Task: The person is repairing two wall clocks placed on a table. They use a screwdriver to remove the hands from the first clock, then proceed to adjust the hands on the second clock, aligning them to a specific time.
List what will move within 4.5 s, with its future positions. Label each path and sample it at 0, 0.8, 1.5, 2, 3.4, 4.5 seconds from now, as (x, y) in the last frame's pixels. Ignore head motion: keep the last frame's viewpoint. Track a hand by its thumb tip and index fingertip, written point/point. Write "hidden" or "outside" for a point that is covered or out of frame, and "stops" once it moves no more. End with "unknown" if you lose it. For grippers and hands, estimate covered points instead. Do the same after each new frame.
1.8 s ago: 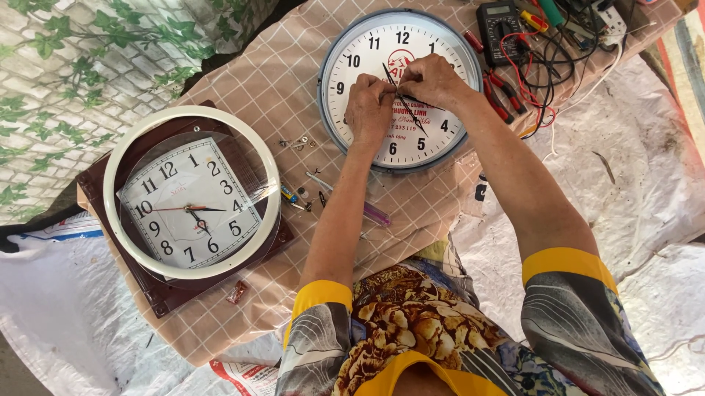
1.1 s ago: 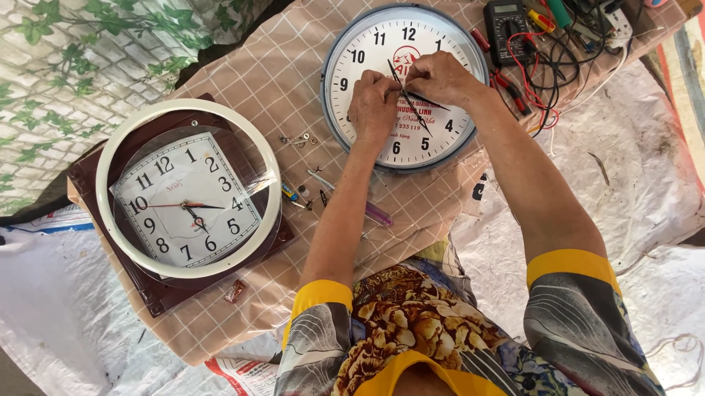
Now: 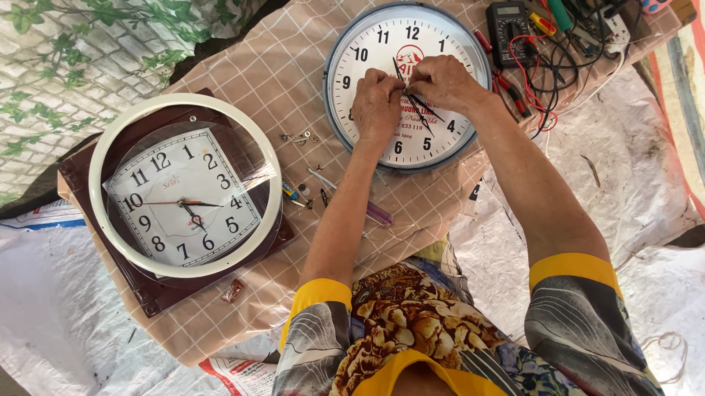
thin black clock second hand: (425, 106) (426, 106) (423, 109) (413, 117) (415, 98) (419, 117)
left hand: (394, 89)/(401, 85) (400, 87)/(402, 79) (400, 88)/(399, 90) (394, 94)/(394, 95) (412, 86)/(407, 104) (421, 115)/(419, 120)
right hand: (410, 89)/(415, 87) (415, 86)/(418, 90) (417, 87)/(418, 88) (411, 92)/(416, 87) (413, 94)/(413, 89) (422, 116)/(424, 115)

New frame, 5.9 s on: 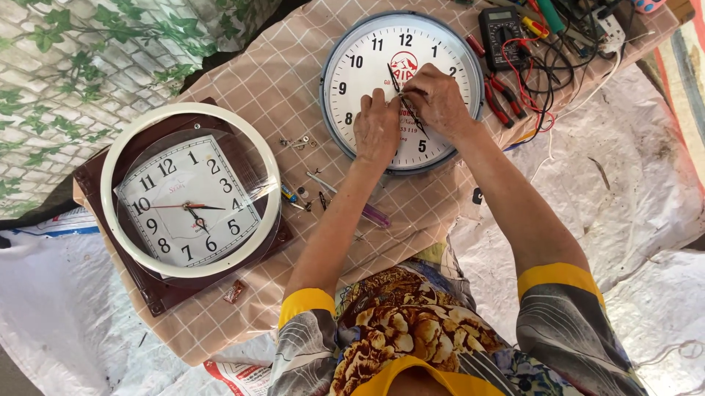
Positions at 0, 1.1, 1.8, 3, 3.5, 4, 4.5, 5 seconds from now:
left hand: (388, 110)/(393, 106) (390, 114)/(394, 108) (389, 114)/(394, 106) (384, 120)/(387, 118) (387, 114)/(388, 120) (391, 106)/(389, 83) (399, 86)/(398, 91) (391, 89)/(399, 91)

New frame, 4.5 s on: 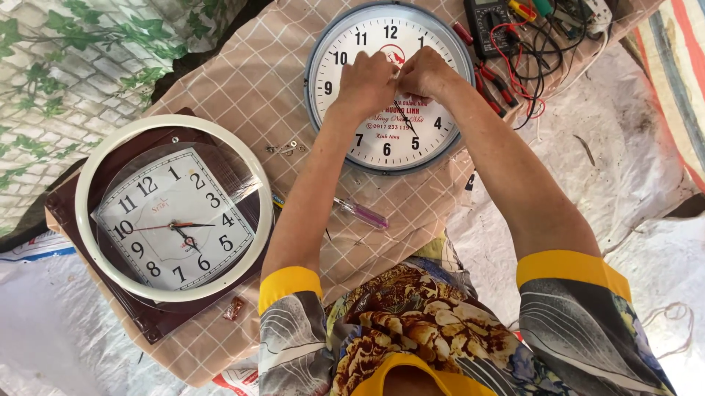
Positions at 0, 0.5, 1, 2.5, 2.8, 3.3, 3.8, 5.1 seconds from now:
left hand: (392, 82)/(390, 87) (384, 85)/(392, 87) (393, 90)/(400, 90) (346, 134)/(314, 116) (345, 134)/(313, 116) (346, 135)/(312, 117) (347, 136)/(312, 117) (337, 137)/(310, 119)
right hand: (407, 94)/(396, 94) (409, 95)/(394, 95) (401, 91)/(392, 92) (391, 88)/(391, 86) stops

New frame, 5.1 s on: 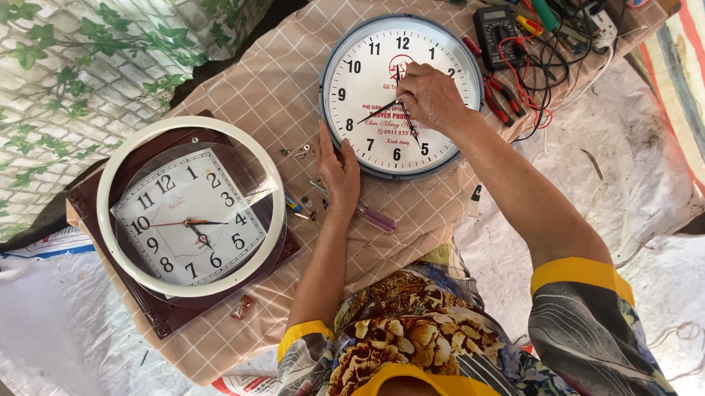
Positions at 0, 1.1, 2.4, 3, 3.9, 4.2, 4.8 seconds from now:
thin black clock second hand: (377, 112) (374, 111) (374, 92) (375, 110) (375, 94) (377, 99) (390, 129)
right hand: (401, 95)/(402, 98) (406, 93)/(402, 90) (400, 95)/(400, 98) (408, 97)/(404, 88) (403, 94)/(403, 100) (403, 96)/(399, 97) (462, 138)/(491, 115)

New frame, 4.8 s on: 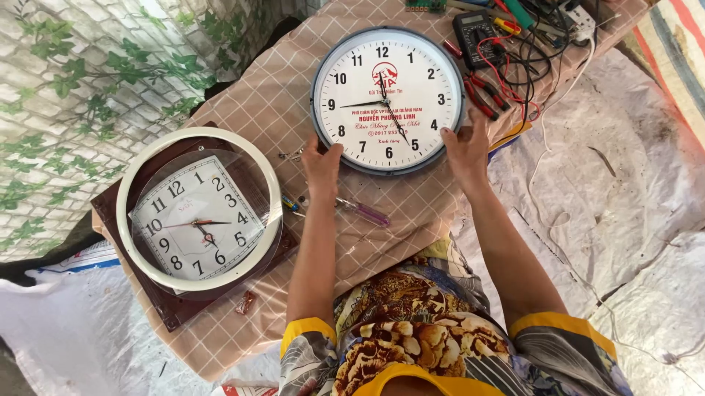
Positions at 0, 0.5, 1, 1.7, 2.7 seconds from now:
left hand: (338, 147)/(314, 134) (306, 125)/(338, 108) (300, 139)/(333, 122) (325, 155)/(303, 141) (151, 240)/(128, 241)
right hand: (445, 128)/(472, 106) (438, 125)/(452, 111) (439, 134)/(450, 118) (439, 136)/(452, 119) (458, 155)/(462, 139)

